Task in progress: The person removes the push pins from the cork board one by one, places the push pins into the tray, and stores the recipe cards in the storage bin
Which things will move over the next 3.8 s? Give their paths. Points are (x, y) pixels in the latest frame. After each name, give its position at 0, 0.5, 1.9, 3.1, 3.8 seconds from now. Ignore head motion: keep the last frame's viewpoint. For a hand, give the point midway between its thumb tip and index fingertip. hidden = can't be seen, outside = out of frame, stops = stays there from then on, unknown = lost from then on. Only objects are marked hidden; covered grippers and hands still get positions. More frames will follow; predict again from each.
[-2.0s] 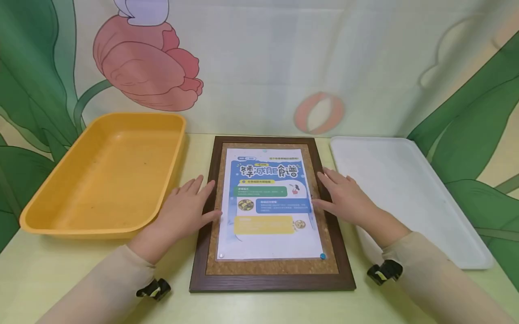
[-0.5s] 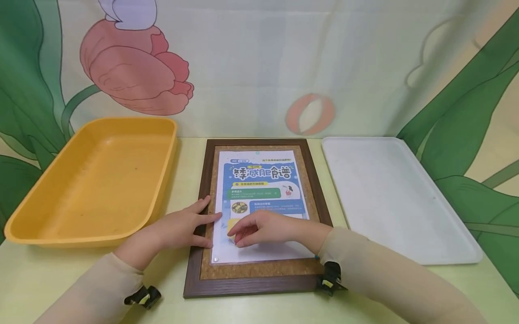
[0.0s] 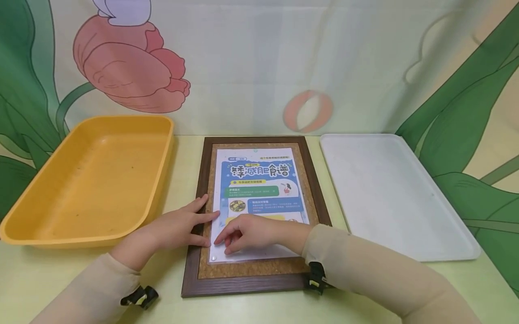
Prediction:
right hand: (224, 243) (222, 246) (222, 250) stops

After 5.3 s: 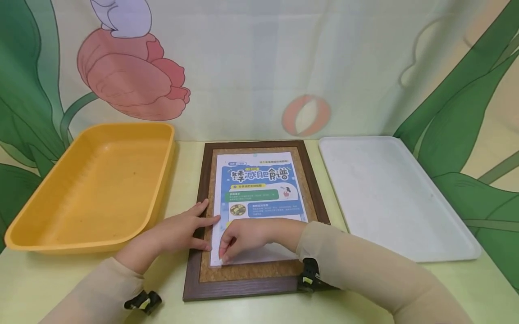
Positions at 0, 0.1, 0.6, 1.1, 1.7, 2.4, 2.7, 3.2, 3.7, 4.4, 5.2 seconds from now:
white push pin: (221, 262) (224, 260) (246, 237) (268, 226) (290, 217) (305, 207) (313, 200) (327, 193) (337, 187) (343, 180) (347, 176)
right hand: (226, 253) (229, 250) (249, 231) (269, 222) (289, 212) (302, 204) (310, 198) (321, 191) (330, 186) (336, 179) (340, 175)

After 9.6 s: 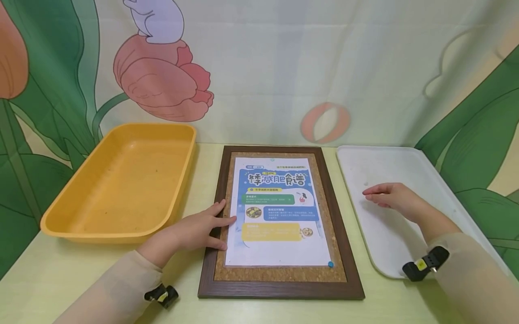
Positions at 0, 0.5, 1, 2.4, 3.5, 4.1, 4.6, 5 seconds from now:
right hand: (356, 193) (353, 199) (348, 205) (330, 224) (325, 246) (324, 252) (324, 256) (323, 256)

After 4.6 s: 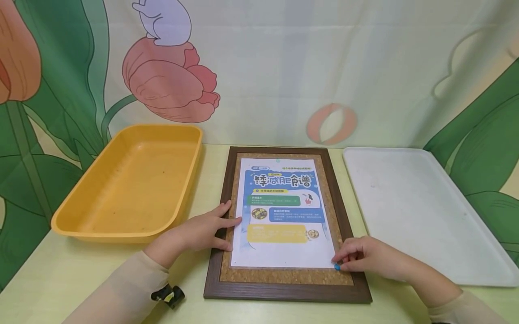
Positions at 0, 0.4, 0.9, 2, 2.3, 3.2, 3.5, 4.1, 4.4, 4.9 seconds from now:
blue push pin: (337, 267) (337, 267) (337, 267) (337, 267) (337, 267) (338, 267) (339, 267) (339, 267) (341, 267) (341, 241)
right hand: (331, 259) (330, 258) (333, 261) (332, 259) (333, 258) (334, 257) (334, 257) (334, 257) (337, 257) (335, 236)

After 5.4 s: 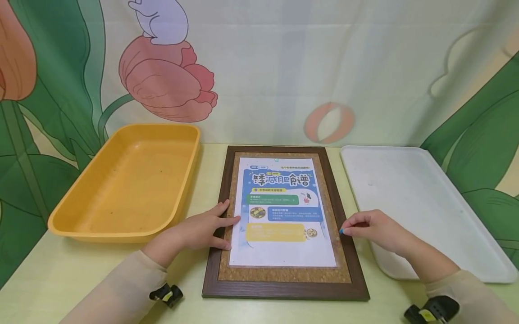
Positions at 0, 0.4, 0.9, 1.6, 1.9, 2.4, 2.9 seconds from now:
blue push pin: (341, 232) (345, 226) (352, 221) (361, 211) (363, 207) (367, 204) (372, 200)
right hand: (335, 225) (339, 222) (345, 217) (354, 208) (356, 204) (359, 201) (363, 198)

